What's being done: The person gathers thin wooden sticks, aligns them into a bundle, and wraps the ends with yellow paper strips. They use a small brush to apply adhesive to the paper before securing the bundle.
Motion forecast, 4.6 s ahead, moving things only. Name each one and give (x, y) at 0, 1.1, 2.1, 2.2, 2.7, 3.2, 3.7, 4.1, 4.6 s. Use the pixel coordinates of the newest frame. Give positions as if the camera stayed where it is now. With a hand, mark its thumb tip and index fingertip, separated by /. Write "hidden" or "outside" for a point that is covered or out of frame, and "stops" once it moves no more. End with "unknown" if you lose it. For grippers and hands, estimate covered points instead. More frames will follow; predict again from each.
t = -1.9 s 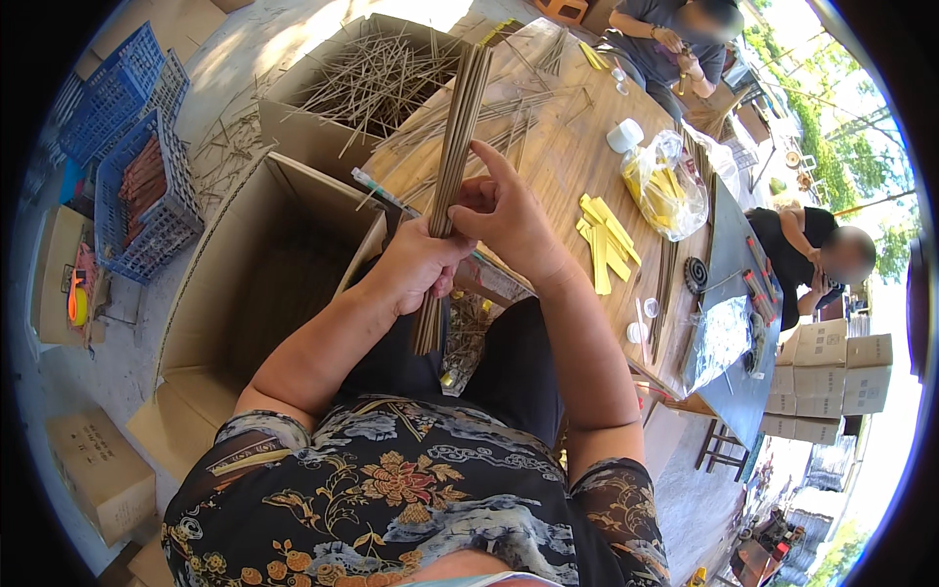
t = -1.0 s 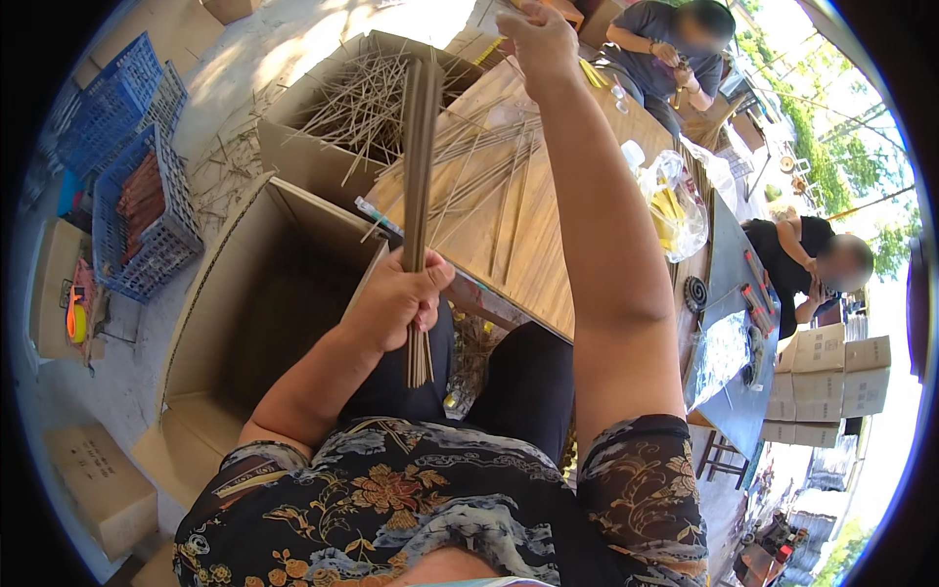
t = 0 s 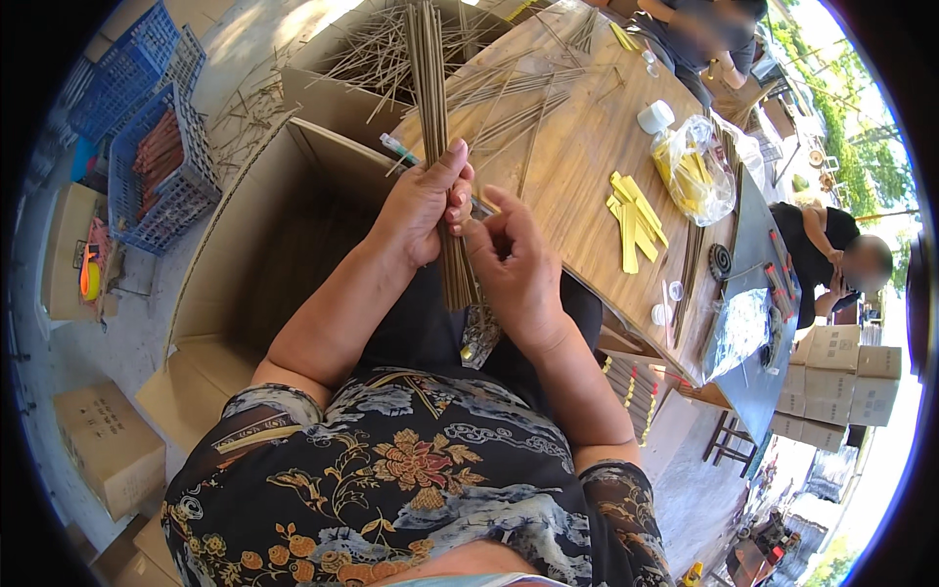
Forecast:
bundle of thin brown sticks: (439, 158) (432, 143) (407, 152) (407, 152) (397, 149) (452, 152) (585, 233) (638, 204) (662, 238)
left hand: (460, 141)/(466, 174) (439, 140)/(470, 177) (430, 137)/(433, 163) (429, 137)/(432, 163) (412, 127)/(418, 158) (477, 177)/(463, 208) (558, 292)/(530, 300) (568, 256)/(558, 237) (576, 280)/(570, 255)
right hand: (480, 224)/(499, 191) (445, 233)/(449, 204) (459, 270)/(472, 269) (460, 269)/(472, 269) (465, 273)/(479, 276) (535, 193)/(529, 184) (641, 142)/(614, 181) (655, 166)/(634, 203) (695, 208)/(666, 240)

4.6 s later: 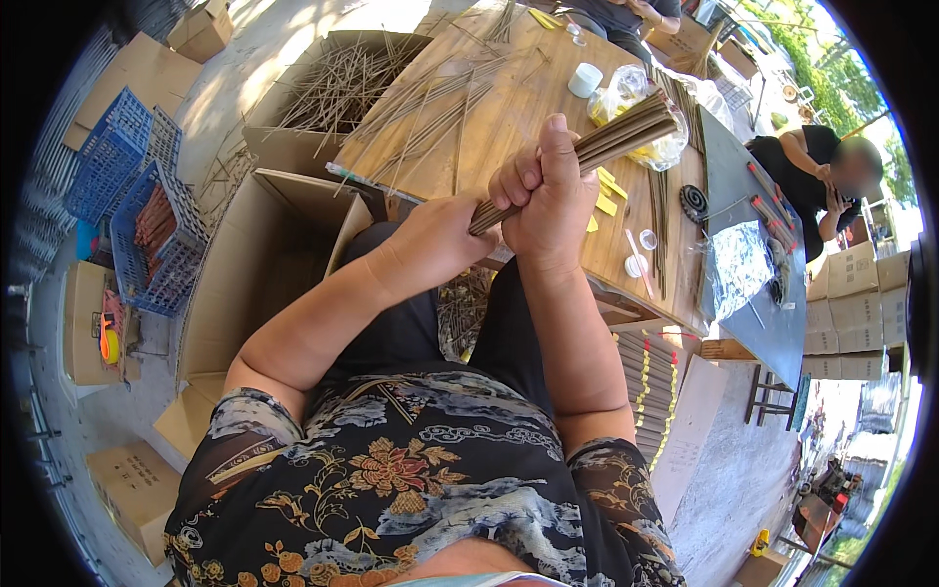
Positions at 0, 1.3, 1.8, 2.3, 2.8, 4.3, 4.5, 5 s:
bundle of thin brown sticks: (558, 166) (583, 182) (580, 179) (583, 186) (567, 197) (470, 199) stops
left hand: (496, 236)/(487, 216) (519, 241)/(515, 224) (518, 255)/(516, 240) (518, 247)/(516, 226) (511, 259)/(499, 237) (452, 204)/(458, 236) stops
right hand: (561, 118)/(547, 161) (588, 132)/(578, 174) (581, 129)/(577, 172) (585, 138)/(581, 179) (578, 146)/(578, 189) (574, 188)/(591, 193) (576, 189)/(583, 196) (591, 176)/(591, 180)

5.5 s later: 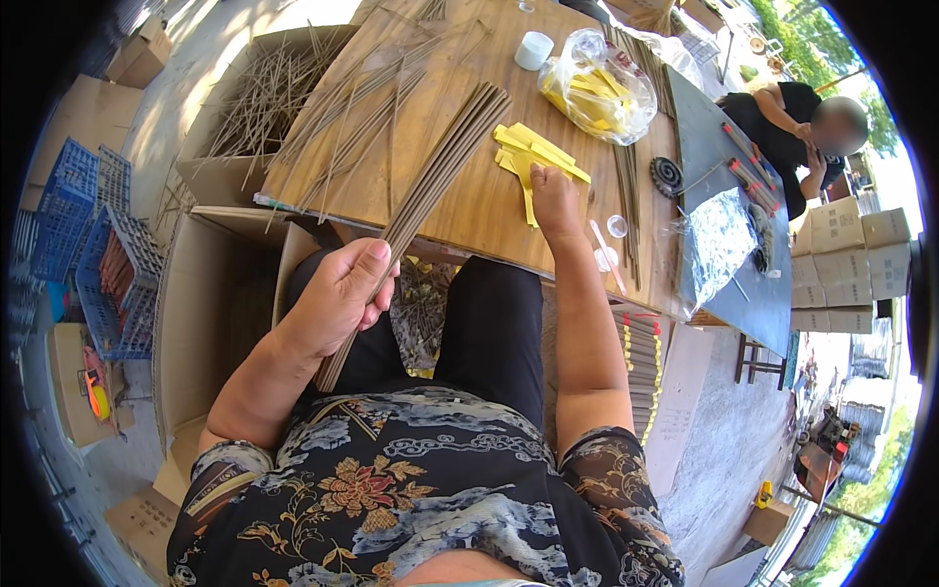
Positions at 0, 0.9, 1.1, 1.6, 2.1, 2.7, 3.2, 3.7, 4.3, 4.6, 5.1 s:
bundle of thin brown sticks: (401, 232) (419, 199) (433, 194) (470, 218) (477, 227) (477, 233) (481, 241) (480, 241) (503, 234) (520, 257) (531, 278)
yellow paper strip: (531, 176) (525, 178) (533, 182) (532, 272) (476, 241) (474, 240) (477, 245) (476, 247) (468, 211) (485, 244) (481, 262)
left hand: (380, 242)/(396, 274) (402, 205)/(414, 241) (413, 200)/(423, 235) (457, 215)/(461, 255) (475, 226)/(480, 263) (458, 229)/(476, 281) (463, 235)/(478, 281) (460, 235)/(475, 280) (483, 249)/(489, 200) (499, 272)/(514, 222) (503, 265)/(498, 228)
right hand: (534, 168)/(539, 180) (525, 175)/(529, 170) (533, 171)/(532, 168) (538, 258)/(529, 260) (482, 244)/(488, 254) (477, 251)/(488, 267) (480, 261)/(492, 272) (481, 261)/(500, 270) (498, 264)/(486, 263) (518, 290)/(496, 270) (510, 311)/(499, 270)

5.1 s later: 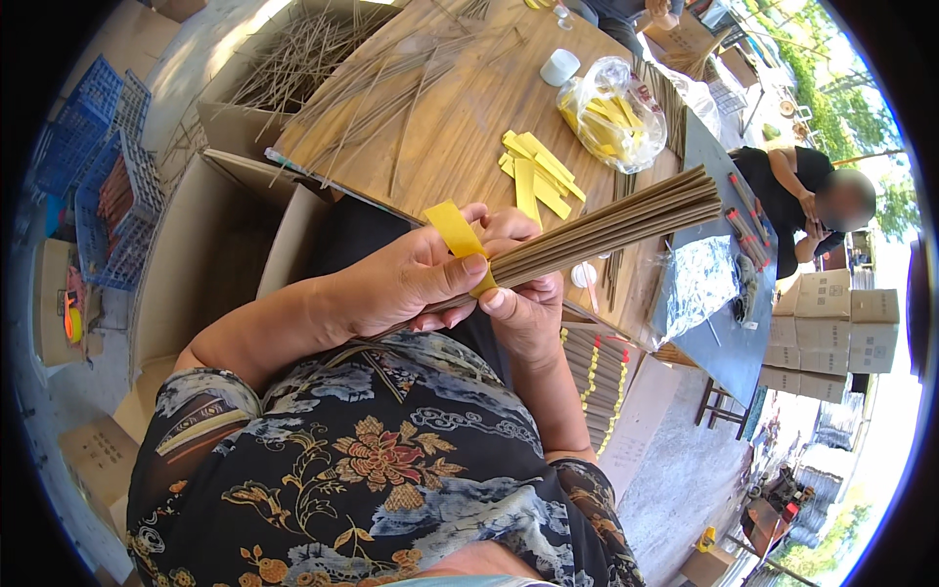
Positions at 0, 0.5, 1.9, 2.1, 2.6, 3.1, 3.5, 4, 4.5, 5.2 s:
bundle of thin brown sticks: (506, 270) (500, 245) (501, 228) (500, 224) (495, 222) (495, 233) (496, 228) (529, 269) (486, 215) (552, 233)
yellow paper strip: (464, 247) (459, 230) (480, 255) (486, 259) (484, 231) (480, 239) (477, 245) (502, 289) (479, 247) (544, 258)
small pale pink glue spatula: (590, 282) (590, 282) (590, 282) (590, 282) (590, 282) (590, 282) (590, 282) (590, 282) (590, 282) (608, 288)
left hand: (482, 251)/(487, 222) (475, 245)/(486, 273) (456, 252)/(497, 209) (456, 244)/(495, 203) (469, 249)/(506, 194) (474, 258)/(493, 230) (479, 229)/(484, 256) (490, 282)/(487, 284) (472, 240)/(489, 238) (542, 248)/(543, 255)
right hand: (481, 295)/(479, 257) (493, 257)/(485, 231) (498, 227)/(491, 231) (485, 233)/(490, 223) (482, 246)/(488, 216) (481, 262)/(494, 231) (502, 255)/(523, 201) (617, 199)/(589, 237) (620, 254)/(621, 243) (623, 312)/(623, 307)

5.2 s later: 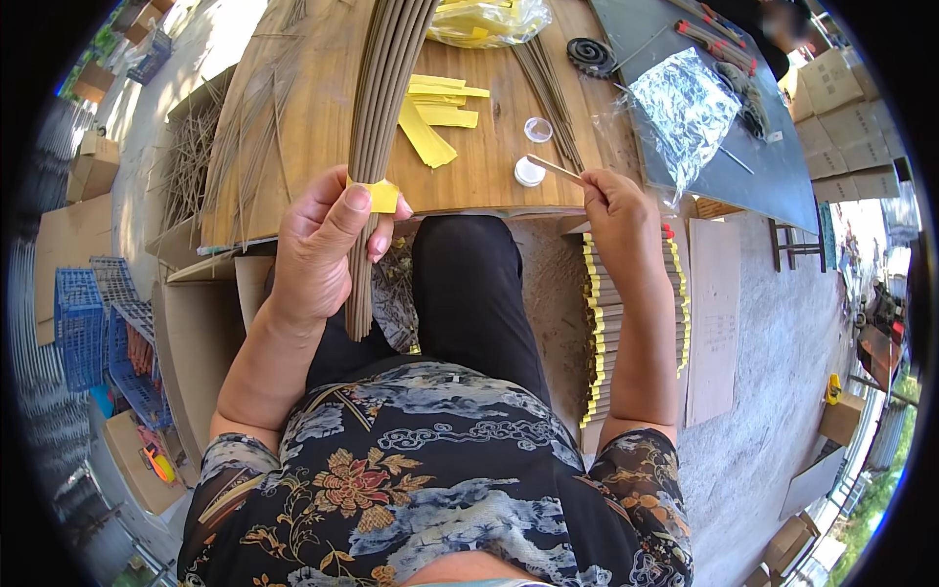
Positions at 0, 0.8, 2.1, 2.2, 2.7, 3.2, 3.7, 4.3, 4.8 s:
bundle of thin brown sticks: (367, 164) (361, 159) (263, 182) (261, 183) (273, 182) (256, 183) (260, 186) (257, 189) (262, 182)
yellow paper strip: (377, 195) (369, 187) (271, 215) (270, 214) (279, 230) (265, 219) (269, 217) (265, 218) (270, 207)
small pale pink glue spatula: (559, 170) (560, 174) (350, 224) (355, 221) (341, 210) (342, 232) (351, 222) (334, 234) (445, 193)
left hand: (358, 189)/(382, 192) (346, 180)/(378, 188) (239, 212)/(301, 201) (236, 210)/(300, 201) (247, 221)/(312, 208) (232, 212)/(293, 206) (234, 206)/(308, 196) (232, 208)/(299, 201) (232, 202)/(293, 192)
right hand: (591, 188)/(590, 182) (593, 182)/(594, 183) (417, 225)/(408, 216) (422, 223)/(412, 215) (413, 214)/(405, 208) (413, 231)/(404, 222) (427, 252)/(424, 233) (416, 270)/(414, 257) (516, 245)/(526, 236)

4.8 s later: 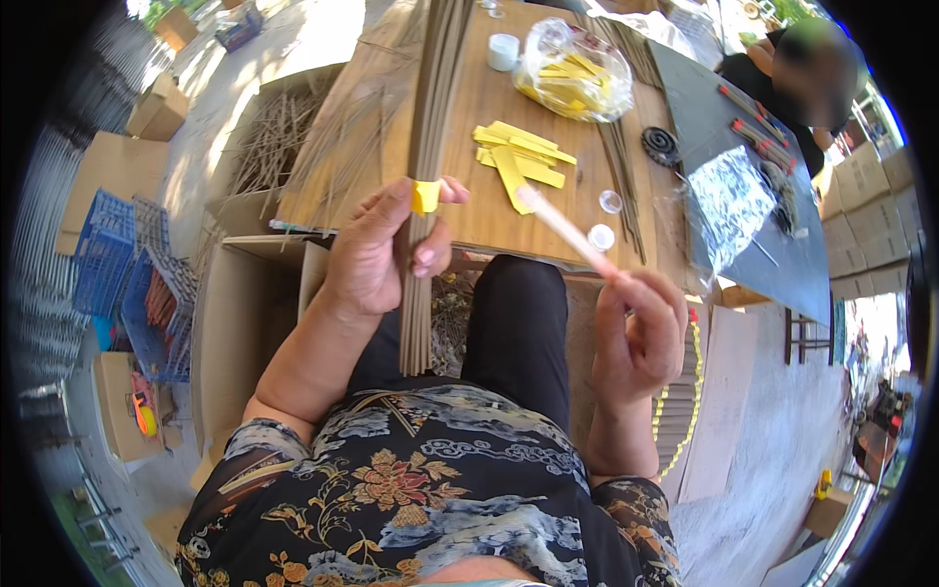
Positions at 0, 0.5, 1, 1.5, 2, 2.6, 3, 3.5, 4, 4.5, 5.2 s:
bundle of thin brown sticks: (425, 173) (461, 178) (478, 188) (465, 227) (452, 224) (438, 216) (431, 215) (432, 180) (359, 252) (374, 280) (375, 268)
yellow paper strip: (425, 197) (460, 204) (475, 220) (461, 260) (441, 261) (427, 247) (422, 240) (416, 272) (410, 306) (405, 341) (408, 325)
small pale pink glue spatula: (568, 232) (603, 233) stops
left hand: (392, 179)/(449, 192) (435, 184)/(478, 203) (465, 212)/(488, 208) (428, 250)/(483, 247) (408, 228)/(478, 247) (397, 221)/(461, 236) (396, 214)/(465, 225) (416, 207)/(450, 194) (248, 124)/(312, 74) (306, 119)/(340, 94) (317, 121)/(329, 110)
right hand: (609, 283)/(623, 276) (609, 253)/(614, 245) (561, 257)/(587, 219) (451, 278)/(444, 219) (449, 270)/(442, 228) (444, 242)/(430, 215) (436, 249)/(423, 223) (422, 183)/(412, 170) (383, 285)/(384, 278) (337, 266)/(353, 270) (346, 264)/(359, 258)

